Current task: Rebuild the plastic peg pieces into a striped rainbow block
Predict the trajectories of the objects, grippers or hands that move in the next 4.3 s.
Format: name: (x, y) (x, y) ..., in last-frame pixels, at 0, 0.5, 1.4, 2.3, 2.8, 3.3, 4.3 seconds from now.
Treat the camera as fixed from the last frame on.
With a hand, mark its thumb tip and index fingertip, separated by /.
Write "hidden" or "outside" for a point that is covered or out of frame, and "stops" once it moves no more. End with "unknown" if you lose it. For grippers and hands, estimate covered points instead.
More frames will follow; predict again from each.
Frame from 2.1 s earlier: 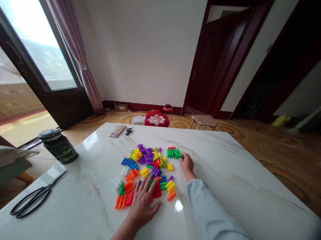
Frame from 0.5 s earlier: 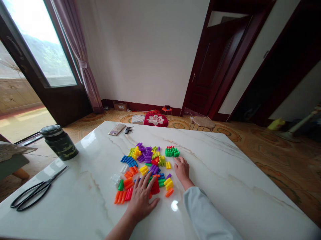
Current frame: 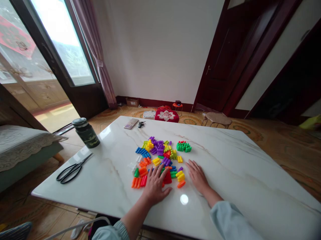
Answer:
green peg piece: (136, 173) (136, 173) (138, 173) (161, 171) (163, 172) (158, 164) (169, 178)
left hand: (169, 188)/(169, 168) (168, 186)/(170, 170) (140, 173)/(138, 170) (162, 174)/(162, 166) (162, 177)/(164, 166) (159, 166)/(159, 159) (167, 172)/(170, 173)
right hand: (190, 170)/(185, 163) (191, 174)/(186, 165) (191, 174)/(186, 165) (191, 174)/(186, 165) (191, 174)/(186, 165) (191, 174)/(186, 165) (178, 178)/(177, 176)

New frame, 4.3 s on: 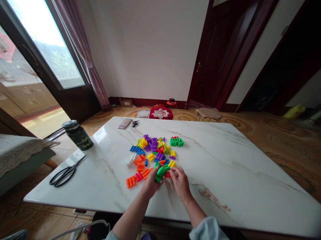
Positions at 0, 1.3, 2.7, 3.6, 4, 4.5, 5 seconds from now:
green peg piece: (161, 171) (156, 169) (156, 169) (156, 170) (158, 169) (181, 150) (179, 146)
left hand: (160, 166)/(163, 167) (158, 172)/(157, 168) stops
right hand: (170, 170)/(169, 169) (177, 148)/(176, 146) (175, 147)/(176, 146) (170, 154)/(168, 154) (159, 168)/(160, 167) (182, 149)/(182, 148) (180, 148)/(180, 147)

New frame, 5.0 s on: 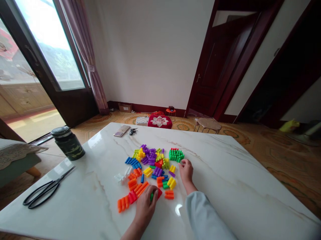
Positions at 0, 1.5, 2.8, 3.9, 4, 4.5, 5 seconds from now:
green peg piece: (151, 197) (153, 196) (177, 162) hidden hidden hidden hidden
green peg piece: (166, 185) (166, 185) (166, 185) (166, 185) (166, 185) (162, 186) (158, 184)
red peg piece: (159, 193) (158, 188) (158, 190) (153, 185) stops
left hand: (158, 191)/(159, 193) (157, 196)/(156, 184) (158, 195)/(158, 187) (153, 192)/(157, 191) (152, 192)/(157, 191) (153, 195)/(157, 182) (155, 192)/(156, 183)
right hand: (180, 163)/(181, 161) (160, 190)/(157, 185) (179, 163)/(177, 160) (168, 192)/(167, 181) (168, 191)/(167, 181) (163, 190)/(165, 184) (159, 185)/(161, 174)

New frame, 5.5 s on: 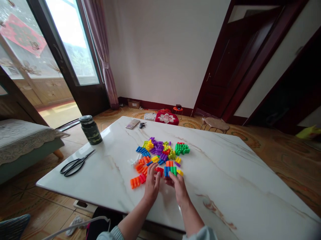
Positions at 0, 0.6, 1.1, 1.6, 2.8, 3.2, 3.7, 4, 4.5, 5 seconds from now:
green peg piece: (174, 171) (169, 180) (169, 174) (174, 174) (184, 155) (183, 155) (184, 156) (184, 153) (183, 153) hidden
blue peg piece: (167, 171) (162, 185) (160, 170) (154, 176) hidden hidden hidden hidden hidden hidden
orange peg piece: (170, 164) (164, 175) (156, 169) (155, 170) hidden hidden hidden hidden hidden hidden
left hand: (160, 172)/(159, 165) (163, 171)/(163, 170) (152, 163)/(153, 162) (159, 171)/(160, 164) (166, 186)/(171, 177) stops
right hand: (169, 169)/(166, 172) (166, 182)/(163, 190) (165, 176)/(162, 180) (172, 173)/(170, 176) (186, 158)/(186, 157) (184, 156)/(186, 156) (182, 159)/(185, 158) (184, 155)/(185, 154) (184, 155)/(184, 153) (184, 159)/(180, 155)

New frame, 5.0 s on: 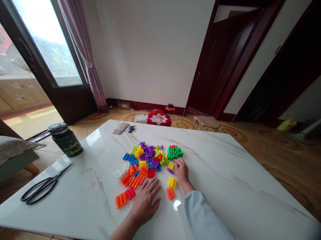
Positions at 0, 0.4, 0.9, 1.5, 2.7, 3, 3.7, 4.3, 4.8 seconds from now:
green peg piece: hidden hidden hidden hidden (153, 160) (170, 189) (173, 197) (170, 204) (175, 196)
orange peg piece: (171, 193) (171, 193) (166, 190) (159, 190) (159, 190) (158, 190) (158, 190) (153, 181) (153, 177)
yellow peg piece: (172, 183) (172, 183) (166, 181) (157, 181) (157, 181) (157, 181) (157, 181) (158, 177) (158, 177)
left hand: (157, 199)/(163, 188) (157, 199)/(162, 188) (155, 197)/(160, 182) (150, 174)/(153, 162) (149, 162)/(151, 161) (164, 188)/(166, 188) (170, 203)/(171, 196) (155, 190)/(159, 190) (155, 192)/(159, 193)
right hand: (177, 164)/(172, 160) (176, 165)/(173, 161) (162, 191)/(168, 175) (169, 199)/(165, 185) (169, 199)/(166, 183) (170, 198)/(171, 183) (176, 192)/(171, 189) (166, 208)/(168, 197) (172, 196)/(172, 195)

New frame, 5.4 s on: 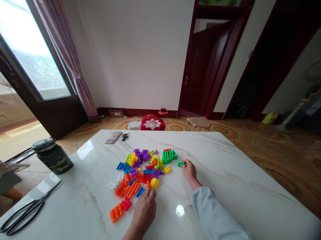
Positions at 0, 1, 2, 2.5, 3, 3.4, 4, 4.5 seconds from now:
green peg piece: (181, 164) (176, 160) hidden hidden hidden hidden hidden hidden
right hand: (184, 165)/(182, 163) (180, 169)/(175, 164) (180, 151)/(180, 148) (179, 149)/(177, 148) (178, 150)/(176, 149) (181, 152)/(179, 151) (180, 157)/(179, 155) (169, 163)/(164, 164)

